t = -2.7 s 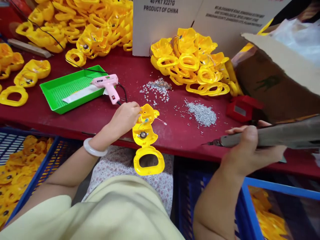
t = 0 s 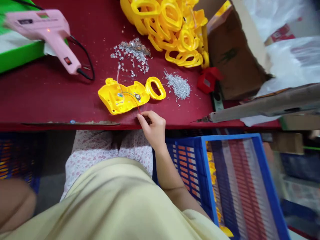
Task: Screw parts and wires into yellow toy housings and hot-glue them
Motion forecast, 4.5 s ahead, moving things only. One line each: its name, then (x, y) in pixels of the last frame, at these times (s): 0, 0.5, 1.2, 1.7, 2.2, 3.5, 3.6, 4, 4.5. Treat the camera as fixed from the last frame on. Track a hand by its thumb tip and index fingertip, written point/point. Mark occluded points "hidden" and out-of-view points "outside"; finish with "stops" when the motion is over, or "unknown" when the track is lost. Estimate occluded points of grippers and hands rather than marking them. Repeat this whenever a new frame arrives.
right hand: (140, 116)/(139, 119) (141, 114)/(139, 115) (135, 108)/(138, 110) (133, 113)/(134, 115) (152, 92)/(153, 94) (149, 95)/(149, 89) (149, 96)/(145, 93) (151, 101)/(145, 95) (150, 100)/(145, 98)

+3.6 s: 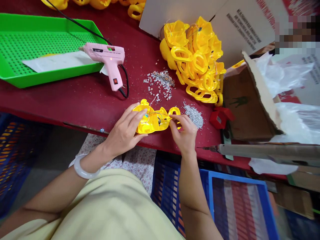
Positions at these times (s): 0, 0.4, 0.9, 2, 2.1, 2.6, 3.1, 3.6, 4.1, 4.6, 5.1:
yellow toy housing: (158, 119) (158, 119) (159, 119) (162, 116) (162, 116) (164, 116) (163, 115) (164, 116) (164, 116) (162, 118) (158, 119)
left hand: (148, 134)/(150, 111) (147, 134)/(151, 113) (148, 133)/(152, 114) (159, 130)/(160, 125) (159, 131)/(160, 124) (160, 130)/(161, 124) (160, 131)/(160, 124) (163, 121)/(159, 123) (163, 122)/(159, 124) (159, 119)/(161, 118) (138, 108)/(142, 99)
right hand: (173, 121)/(170, 117) (172, 125)/(168, 119) (172, 124)/(166, 121) (169, 124)/(160, 124) (168, 124)/(160, 123) (168, 125)/(165, 120) (168, 125)/(166, 120) (167, 125)/(166, 121) (169, 124)/(165, 123) (165, 128)/(162, 126) (168, 126)/(165, 122)

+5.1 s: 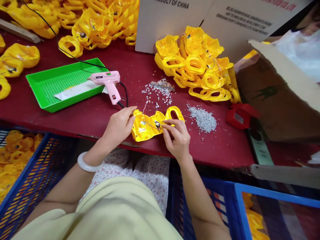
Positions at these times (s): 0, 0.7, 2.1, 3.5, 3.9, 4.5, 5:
yellow toy housing: (154, 125) (155, 132) (112, 129) (36, 135) (34, 136) (37, 136) (37, 136)
pink hot glue gun: (109, 81) (109, 81) (109, 81) (106, 85) (101, 101) stops
left hand: (133, 117)/(137, 109) (144, 126)/(145, 121) (139, 138)/(143, 135) (70, 114)/(76, 114) (63, 113)/(69, 111) (62, 115)/(69, 114) (62, 115)/(69, 115)
right hand: (165, 130)/(161, 127) (166, 130)/(161, 126) (149, 136)/(149, 138) (101, 98)/(104, 99) (101, 114)/(105, 118) (100, 114)/(105, 121) (101, 114)/(107, 120)

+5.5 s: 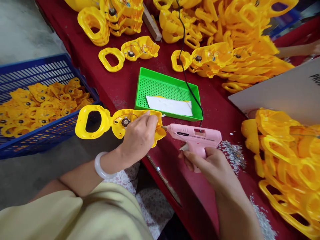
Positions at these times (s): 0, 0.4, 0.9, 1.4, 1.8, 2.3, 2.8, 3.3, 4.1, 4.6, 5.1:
yellow toy housing: (121, 123) (122, 122) (122, 124) (146, 143) (149, 147) (148, 144) (148, 143) (149, 144) (151, 140) (149, 141) (148, 142)
pink hot glue gun: (195, 139) (195, 144) (206, 124) (199, 117) stops
left hand: (154, 121)/(155, 126) (153, 121)/(156, 126) (155, 126)/(158, 131) (179, 157)/(183, 157) (184, 162)/(184, 162) (181, 156)/(181, 158) (180, 155)/(179, 157) (182, 157)/(179, 158) (180, 164)/(183, 161) stops
right hand: (183, 151)/(181, 156) (180, 158)/(181, 166) (191, 134)/(189, 133) (209, 155)/(206, 150) (193, 163)/(191, 162) (187, 160)/(185, 159) (186, 159)/(184, 159) (186, 160)/(186, 161) (187, 161)/(182, 154) (186, 161)/(176, 148) (188, 162)/(178, 149)

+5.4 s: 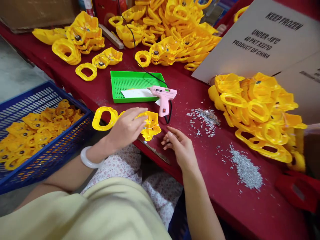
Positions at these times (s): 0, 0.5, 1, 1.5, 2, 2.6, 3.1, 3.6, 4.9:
yellow toy housing: (131, 121) (139, 125) (139, 125) (139, 126) (137, 121) (101, 54) (105, 51) stops
left hand: (144, 122)/(148, 118) (137, 122)/(139, 114) (138, 122)/(142, 114) (135, 119)/(139, 114) (124, 114)/(130, 110) (91, 51)/(93, 49) (111, 56)/(104, 45) (164, 134)/(167, 135) (171, 134)/(175, 125)
right hand: (168, 132)/(167, 127) (157, 144)/(156, 135) (153, 142)/(157, 135) (162, 148)/(164, 139) (158, 161)/(157, 152) (158, 158)/(157, 152) (167, 154)/(162, 148) (260, 105)/(251, 109) (257, 165)/(245, 174)

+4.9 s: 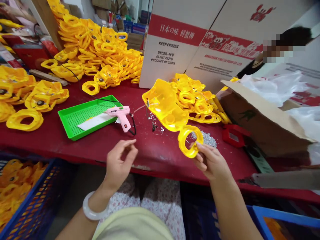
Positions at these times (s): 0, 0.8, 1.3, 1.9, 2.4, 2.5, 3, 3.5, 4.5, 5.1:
yellow toy housing: (171, 113) (160, 149) (161, 149) (160, 149) stops
small round wired speaker: (154, 127) hidden hidden (159, 172) (156, 172) (157, 173) (154, 174) (169, 154) (160, 151) (161, 150)
left hand: (134, 150)/(135, 140) (146, 159)/(149, 155) (144, 159)/(147, 155) (157, 173)/(156, 168) (155, 171)/(156, 172) (154, 172)/(155, 173) (151, 169)/(151, 171) (133, 157)/(138, 147) (155, 157)/(155, 159) (155, 157)/(154, 159)
right hand: (195, 143)/(196, 152) (191, 152)/(193, 158) (138, 177)/(136, 177) (163, 176)/(159, 164) (159, 179)/(156, 170) (158, 178)/(158, 170) (156, 178)/(158, 174) (169, 158)/(171, 154) (160, 150)/(162, 150) (163, 150)/(163, 150)

